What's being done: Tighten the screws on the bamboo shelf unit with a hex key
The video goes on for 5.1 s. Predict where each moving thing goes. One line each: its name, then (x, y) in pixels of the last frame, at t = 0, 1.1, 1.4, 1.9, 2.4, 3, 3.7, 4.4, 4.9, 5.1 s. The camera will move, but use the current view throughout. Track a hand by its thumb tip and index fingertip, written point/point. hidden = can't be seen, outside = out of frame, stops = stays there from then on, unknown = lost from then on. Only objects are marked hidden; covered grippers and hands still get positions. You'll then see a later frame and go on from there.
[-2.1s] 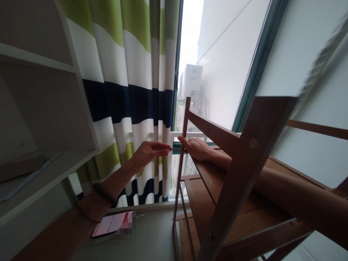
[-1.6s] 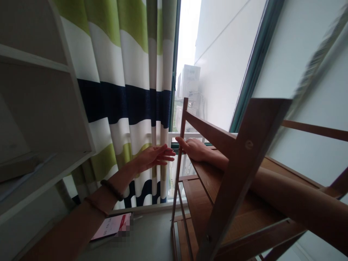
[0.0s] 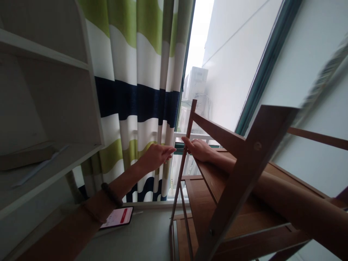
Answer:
small metal hex key: (177, 149) (178, 148) (177, 148) (178, 147) (178, 148) (179, 146) (178, 147) (171, 146) (174, 171) (180, 210)
left hand: (176, 152)/(176, 154) (173, 147)/(177, 148) (175, 151)/(176, 155) (176, 146)/(178, 150) (174, 149)/(178, 150) (174, 153)/(177, 147) (177, 148)/(177, 151) (168, 150)/(169, 147) (169, 183)/(167, 177) (174, 229)/(172, 219)
right hand: (182, 137)/(187, 153) (182, 141)/(186, 152) (183, 137)/(188, 153) (182, 141)/(186, 153) (182, 139)/(187, 153) (182, 140)/(184, 149) (182, 139)/(187, 153) (182, 137)/(187, 154) (207, 162)/(208, 162) (238, 197)/(238, 205)

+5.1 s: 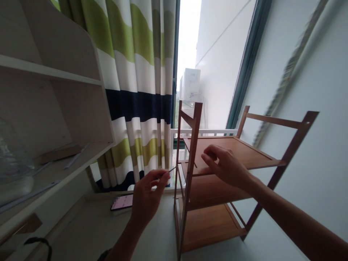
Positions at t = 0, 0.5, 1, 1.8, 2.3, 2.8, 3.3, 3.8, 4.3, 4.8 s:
small metal hex key: (171, 170) (200, 210) (220, 193) (221, 182) (217, 180) (216, 186) (213, 165) (203, 138) (191, 140) (181, 141)
left hand: (168, 178)/(167, 176) (196, 215)/(198, 213) (191, 187)/(184, 172) (192, 185)/(192, 175) (192, 186)/(193, 175) (192, 186)/(194, 175) (184, 184)/(186, 173) (173, 151)/(171, 145) (180, 144)/(176, 136) (174, 148)/(175, 146)
right hand: (203, 157)/(205, 162) (208, 216)/(205, 214) (233, 203)/(221, 195) (229, 185)/(224, 184) (218, 188)/(219, 186) (214, 180)/(210, 182) (213, 173)/(204, 168) (202, 144)/(204, 149) unknown

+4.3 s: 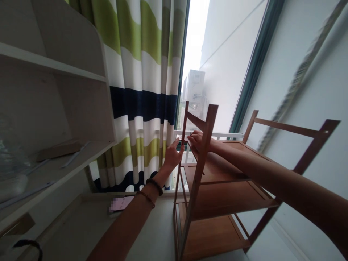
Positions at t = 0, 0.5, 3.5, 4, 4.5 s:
small metal hex key: (197, 143) (186, 143) (177, 139) stops
left hand: (184, 146)/(180, 138) (179, 150)/(180, 148) (172, 138)/(173, 138) (173, 140)/(173, 140) (169, 137)/(175, 137)

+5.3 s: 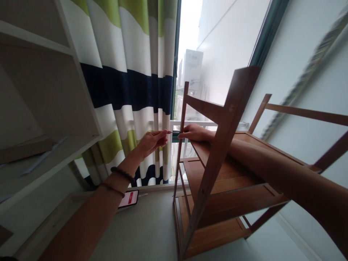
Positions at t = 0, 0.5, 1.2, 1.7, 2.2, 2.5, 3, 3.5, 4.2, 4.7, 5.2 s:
left hand: (166, 131)/(170, 133) (171, 131)/(171, 131) (170, 135)/(172, 137) (170, 130)/(172, 132) (170, 138)/(171, 135) (169, 135)/(172, 136) (169, 131)/(172, 134) (170, 139)/(171, 137) (170, 134)/(173, 134) (172, 133)/(173, 133) (163, 129)/(164, 129)

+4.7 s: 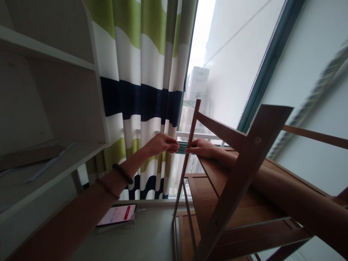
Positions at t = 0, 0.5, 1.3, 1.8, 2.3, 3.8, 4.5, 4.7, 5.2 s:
small metal hex key: (182, 145) (175, 142) outside outside (165, 238) (172, 215) stops
left hand: (180, 148)/(181, 147) (172, 144)/(172, 142) outside outside (162, 242)/(162, 238) (171, 215)/(171, 214) (172, 217)/(173, 214) (169, 211)/(175, 213) (171, 219)/(172, 215)

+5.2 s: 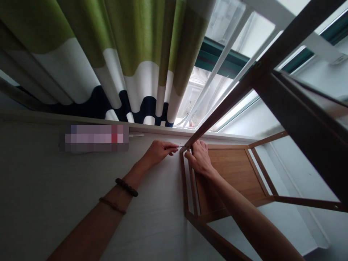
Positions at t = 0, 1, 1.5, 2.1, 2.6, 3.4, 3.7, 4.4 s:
left hand: (179, 152)/(179, 147) (178, 146)/(181, 146) (178, 147)/(174, 152) (176, 150)/(177, 149) (174, 149)/(172, 152) (181, 150)/(182, 145) (173, 143)/(180, 143) (179, 141)/(179, 142)

